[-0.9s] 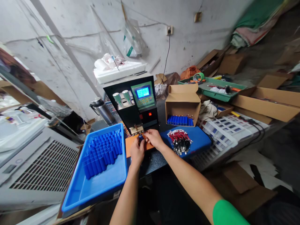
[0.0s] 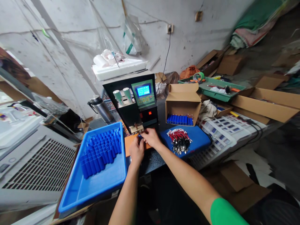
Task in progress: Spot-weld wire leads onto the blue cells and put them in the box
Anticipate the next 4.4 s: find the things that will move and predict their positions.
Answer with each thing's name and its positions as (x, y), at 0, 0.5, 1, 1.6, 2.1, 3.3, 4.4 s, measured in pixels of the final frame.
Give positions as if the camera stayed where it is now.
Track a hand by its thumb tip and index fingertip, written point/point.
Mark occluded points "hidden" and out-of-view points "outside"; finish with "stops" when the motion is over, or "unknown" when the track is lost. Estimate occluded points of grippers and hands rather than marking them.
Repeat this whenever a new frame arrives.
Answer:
blue cylindrical cell with wire lead: (140, 137) (140, 137) (141, 136) (143, 138) (153, 134) (187, 119) (186, 116)
left hand: (142, 139)/(143, 137) (142, 139)/(142, 137) (143, 138)/(143, 137) (143, 140)/(143, 136) (151, 139)/(150, 133) (152, 139)/(151, 137) (151, 139)/(150, 137)
right hand: (140, 133)/(142, 135) (140, 133)/(142, 135) (143, 130)/(144, 136) (145, 138)/(145, 135) (155, 132)/(153, 135) (187, 122)/(184, 121) (186, 114)/(185, 115)

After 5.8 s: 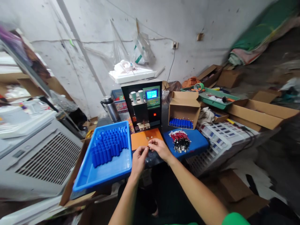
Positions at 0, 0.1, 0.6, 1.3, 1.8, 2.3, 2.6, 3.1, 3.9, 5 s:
blue cylindrical cell: hidden hidden (119, 150) (123, 146) (146, 133) stops
red and black wire lead: (151, 144) (150, 147) (155, 147) (159, 146) (163, 136) (154, 129) (150, 129) (150, 129) (150, 130) (151, 132)
left hand: (149, 147)/(149, 151) (148, 149)/(147, 154) (122, 152)/(121, 146) (126, 146)/(125, 143) (149, 133)/(147, 132) stops
right hand: (149, 144)/(150, 144) (147, 148)/(149, 149) (151, 148)/(153, 151) (157, 145)/(158, 148) (161, 135)/(161, 137) (151, 128)/(151, 130) (148, 129)/(148, 131) (147, 129)/(147, 131) (147, 130)/(147, 131) (150, 133)/(150, 134)

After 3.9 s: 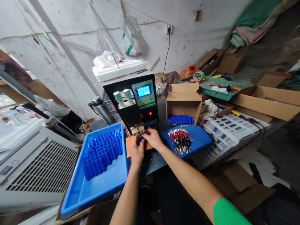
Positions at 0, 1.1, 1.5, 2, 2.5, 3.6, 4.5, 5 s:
red and black wire lead: (145, 133) (147, 135) (148, 135) (149, 137) (146, 142) (148, 134) (144, 135) (144, 135)
left hand: (144, 139)/(142, 134) (144, 138)/(142, 135) (142, 142)/(140, 138) (147, 148)/(147, 149) (143, 147)/(145, 144) (144, 138)/(143, 136) stops
right hand: (142, 133)/(142, 135) (145, 137)/(146, 138) (145, 136)/(147, 140) (146, 136)/(148, 140) (146, 141)/(147, 142) (149, 130)/(150, 134) (142, 134)/(143, 136) (141, 134)/(142, 136)

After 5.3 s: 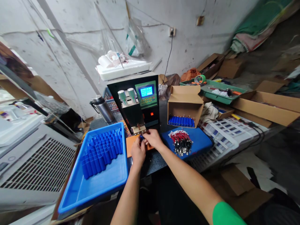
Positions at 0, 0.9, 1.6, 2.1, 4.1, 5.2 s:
blue cylindrical cell: (142, 137) (142, 138) (144, 139) (192, 121) hidden (181, 117)
left hand: (144, 140)/(143, 136) (144, 139)/(144, 136) (147, 141)/(146, 137) (149, 140)/(147, 137) (149, 142)/(148, 140) (148, 143)/(148, 140)
right hand: (142, 134)/(144, 136) (142, 133)/(144, 136) (145, 137)/(147, 143) (192, 119)/(192, 120) unknown

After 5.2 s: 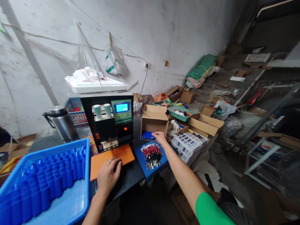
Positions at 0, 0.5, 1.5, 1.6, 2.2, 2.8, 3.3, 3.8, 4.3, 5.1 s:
blue cylindrical cell: hidden hidden hidden hidden hidden (77, 185) (111, 161) (114, 157) stops
red and black wire lead: hidden hidden (121, 171) (118, 175) (127, 186) (129, 185) (135, 164) (121, 152) (120, 151) (119, 152)
left hand: (121, 162)/(120, 160) (121, 162)/(121, 160) (112, 179)/(115, 181) (112, 183)/(114, 186) (76, 192)/(78, 177) (80, 185)/(77, 183) (116, 161)/(115, 158) (118, 159)/(117, 155) stops
right hand: (152, 132)/(152, 134) (151, 134)/(150, 136) (115, 174)/(116, 176) (112, 179)/(115, 181) (120, 190)/(123, 192) (123, 187)/(126, 189) (129, 164)/(130, 167) (119, 151)/(118, 154) stops

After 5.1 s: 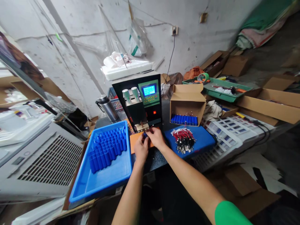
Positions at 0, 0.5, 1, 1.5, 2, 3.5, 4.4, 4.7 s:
red and black wire lead: (148, 131) (148, 131) (150, 133) (152, 136) (149, 139) (149, 132) stops
left hand: (147, 137)/(146, 133) (147, 137)/(147, 135) (148, 137)/(147, 134) (147, 146)/(147, 145) (147, 142)/(148, 143) (147, 136)/(147, 135) stops
right hand: (146, 130)/(147, 133) (146, 131)/(147, 133) (147, 134)/(150, 137) (149, 132)/(152, 136) (147, 140)/(149, 139) (147, 129)/(150, 133) (145, 130)/(147, 133) (145, 130)/(147, 133)

